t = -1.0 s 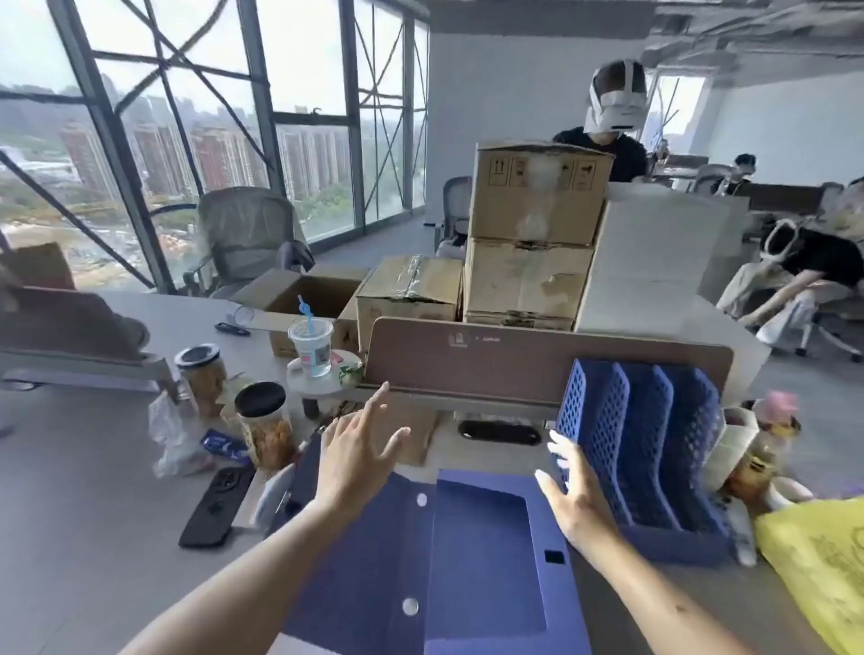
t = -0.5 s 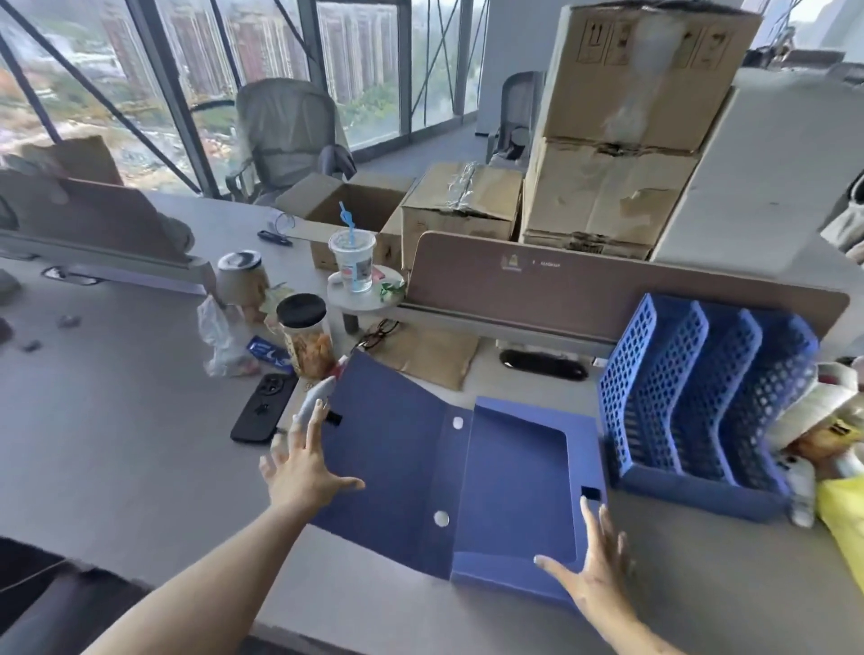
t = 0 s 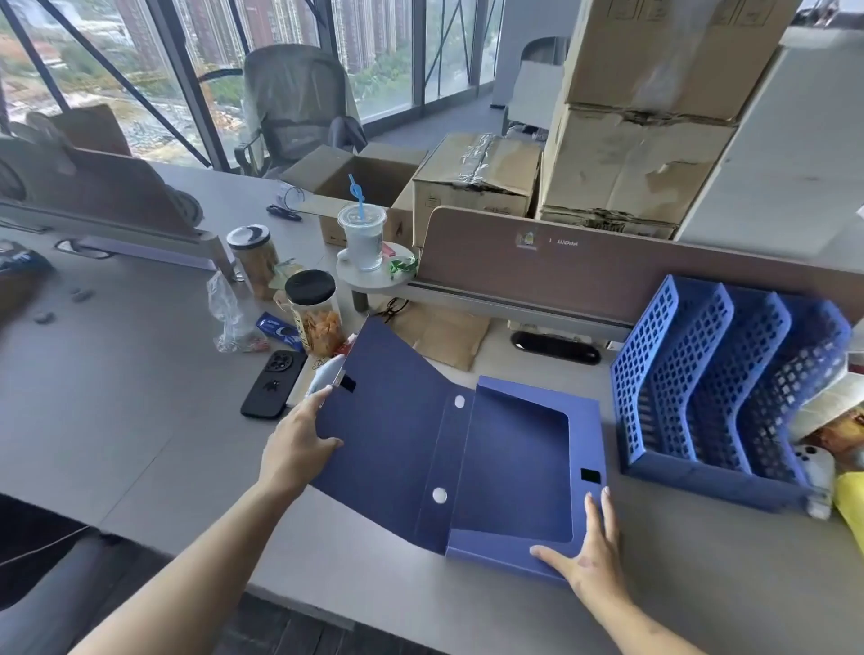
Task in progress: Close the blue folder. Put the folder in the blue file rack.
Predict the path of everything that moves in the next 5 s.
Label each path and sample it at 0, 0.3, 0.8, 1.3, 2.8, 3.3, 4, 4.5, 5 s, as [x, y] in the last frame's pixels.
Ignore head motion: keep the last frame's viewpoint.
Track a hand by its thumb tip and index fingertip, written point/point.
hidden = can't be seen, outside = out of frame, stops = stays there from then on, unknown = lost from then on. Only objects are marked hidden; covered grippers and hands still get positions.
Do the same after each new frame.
blue box folder: [466, 462] [467, 455] [486, 464] [496, 443] [522, 470] [520, 466] [519, 464] [518, 435] [695, 406]
left hand: [339, 443]/[328, 387] [361, 418]/[374, 366] [469, 415]/[465, 395] [483, 445]/[435, 424] [524, 493]/[469, 428] [487, 450]/[470, 405] [489, 451]/[457, 403] [485, 450]/[450, 387] [621, 416]/[591, 322]
right hand: [530, 547]/[589, 493] [517, 546]/[563, 493] [540, 431]/[532, 407] [522, 451]/[541, 406] [571, 514]/[581, 488] [580, 467]/[584, 486] [579, 464]/[578, 479] [580, 431]/[582, 432] [721, 411]/[811, 310]

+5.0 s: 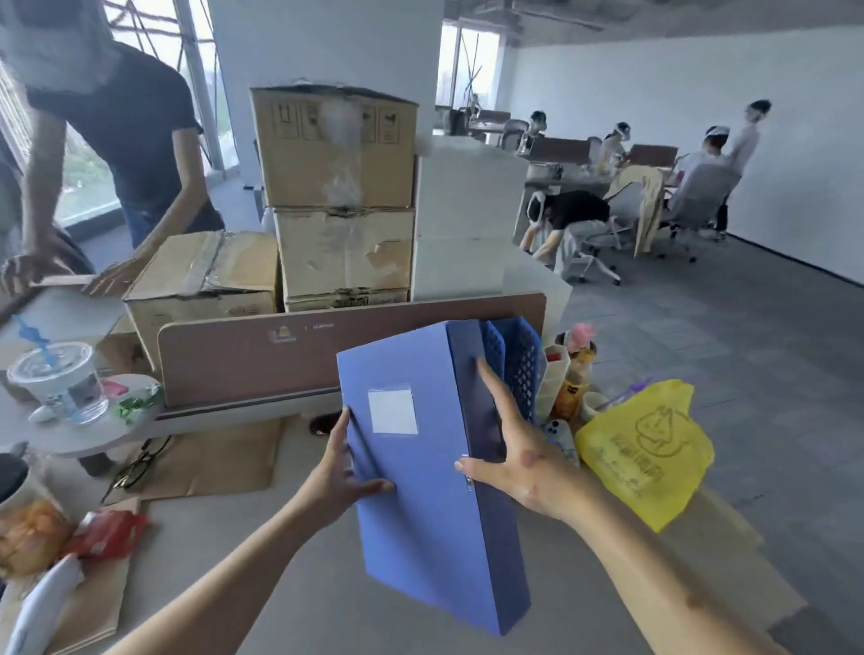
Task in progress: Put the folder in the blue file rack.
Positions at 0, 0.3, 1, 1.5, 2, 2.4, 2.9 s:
blue box folder: [432, 470] [509, 445] [491, 365] [465, 356] [462, 366] [461, 376] [462, 375]
left hand: [399, 490]/[355, 403] [476, 417]/[428, 376] [487, 368]/[451, 305] [466, 392]/[444, 310] [464, 419]/[444, 334] [464, 434]/[444, 351] [395, 469]/[385, 400]
right hand: [455, 461]/[479, 359] [522, 434]/[542, 349] [491, 400]/[530, 342] [458, 408]/[497, 374] [456, 434]/[491, 402] [457, 449]/[489, 419] [594, 331]/[589, 303]

